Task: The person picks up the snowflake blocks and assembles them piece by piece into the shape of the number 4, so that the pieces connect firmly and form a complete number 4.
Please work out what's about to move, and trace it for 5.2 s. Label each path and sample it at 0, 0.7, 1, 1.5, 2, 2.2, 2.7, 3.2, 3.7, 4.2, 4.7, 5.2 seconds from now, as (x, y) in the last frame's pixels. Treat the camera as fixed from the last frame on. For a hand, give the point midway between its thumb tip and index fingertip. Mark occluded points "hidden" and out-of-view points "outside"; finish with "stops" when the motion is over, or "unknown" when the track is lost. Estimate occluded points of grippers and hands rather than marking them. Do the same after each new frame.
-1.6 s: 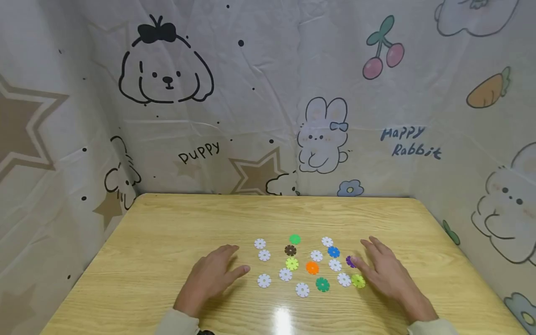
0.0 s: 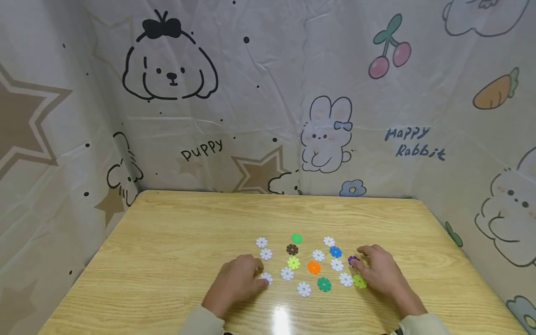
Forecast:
white snowflake block: (266, 278) (266, 278) (266, 278) (266, 279) (267, 280) (267, 280) (266, 280) (266, 275) (269, 268) (273, 267) (277, 268) (281, 268)
purple snowflake block: (353, 261) (354, 260) (354, 261) (353, 261) (353, 261) (355, 261) (358, 260) (363, 259) (350, 256) (337, 258) (324, 262) (311, 262)
left hand: (266, 275) (265, 278) (265, 278) (265, 278) (266, 277) (266, 277) (264, 280) (267, 274) (271, 267) (274, 266) (279, 267) (282, 268)
right hand: (351, 253) (350, 257) (350, 258) (349, 259) (350, 259) (351, 258) (354, 259) (357, 261) (347, 257) (335, 258) (323, 261) (310, 262)

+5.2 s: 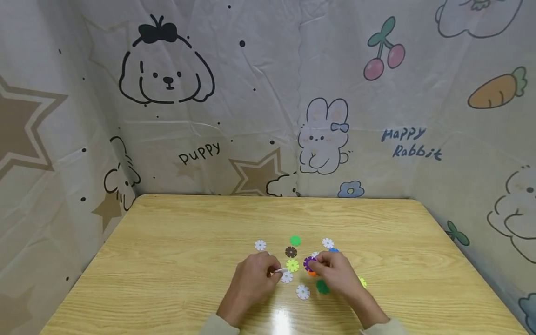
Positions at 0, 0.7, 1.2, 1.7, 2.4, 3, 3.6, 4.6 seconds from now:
purple snowflake block: (310, 264) (298, 265) (295, 267) (294, 270) (292, 269) (292, 269) (289, 270) (285, 274)
right hand: (309, 263) (297, 263) (293, 265) (293, 268) (292, 269) (292, 270) (293, 271) (300, 284)

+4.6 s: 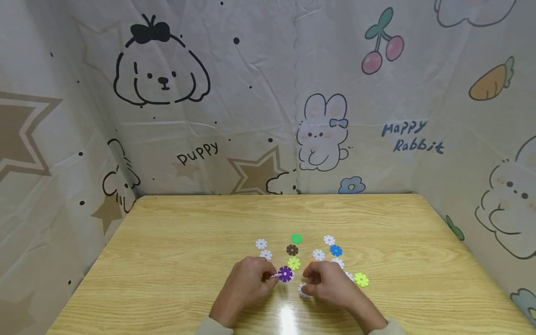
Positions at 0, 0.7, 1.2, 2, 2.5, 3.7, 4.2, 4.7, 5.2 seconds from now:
white snowflake block: (304, 289) (303, 289) (304, 289) (309, 284) (312, 278) (303, 275) (300, 277) stops

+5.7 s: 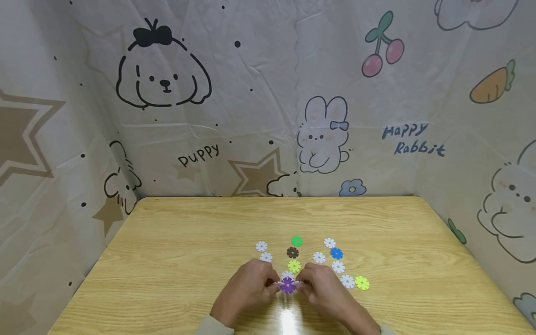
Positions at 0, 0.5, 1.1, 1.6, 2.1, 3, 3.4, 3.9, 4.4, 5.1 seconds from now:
purple snowflake block: (287, 285) (286, 281) (283, 280) (279, 282) (280, 281) (273, 279) stops
white snowflake block: (297, 282) (297, 279) (293, 281) (290, 282) (290, 282) (285, 280) stops
left hand: (278, 284) (277, 280) (287, 279) (291, 281) (288, 282) (283, 279) stops
right hand: (295, 282) (294, 282) (292, 282) (288, 284) (289, 284) (305, 282) (313, 282) (320, 283) stops

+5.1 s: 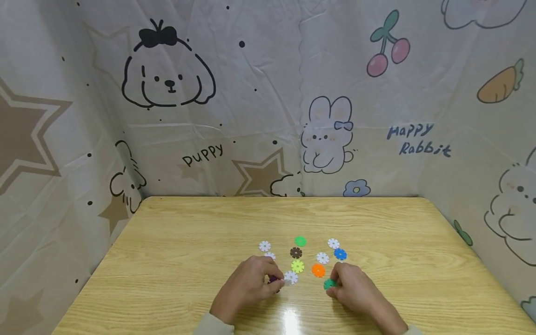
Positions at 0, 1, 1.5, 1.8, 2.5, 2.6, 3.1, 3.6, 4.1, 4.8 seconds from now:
dark green snowflake block: (330, 284) (333, 282) (326, 281) (319, 280) (305, 280) (305, 281) (302, 282) (300, 282) stops
right hand: (327, 284) (331, 285) (324, 281) (318, 280) (304, 281) (304, 280) (302, 281) stops

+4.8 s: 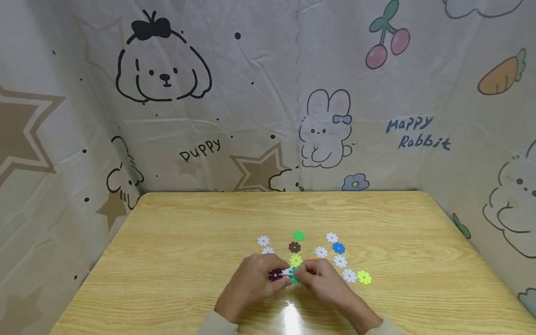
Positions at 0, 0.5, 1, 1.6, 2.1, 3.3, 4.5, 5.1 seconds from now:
purple snowflake block: (275, 274) (275, 277) (271, 278) (266, 275) (263, 275) stops
white snowflake block: (286, 274) (282, 275) (278, 276) (271, 273) (268, 272) stops
dark green snowflake block: (295, 274) (292, 276) (288, 275) (281, 273) (277, 271) stops
left hand: (289, 273) (291, 276) (288, 276) (280, 275) stops
right hand: (297, 275) (292, 277) (291, 275) (290, 268) (289, 270) (286, 270) (293, 273) (297, 273)

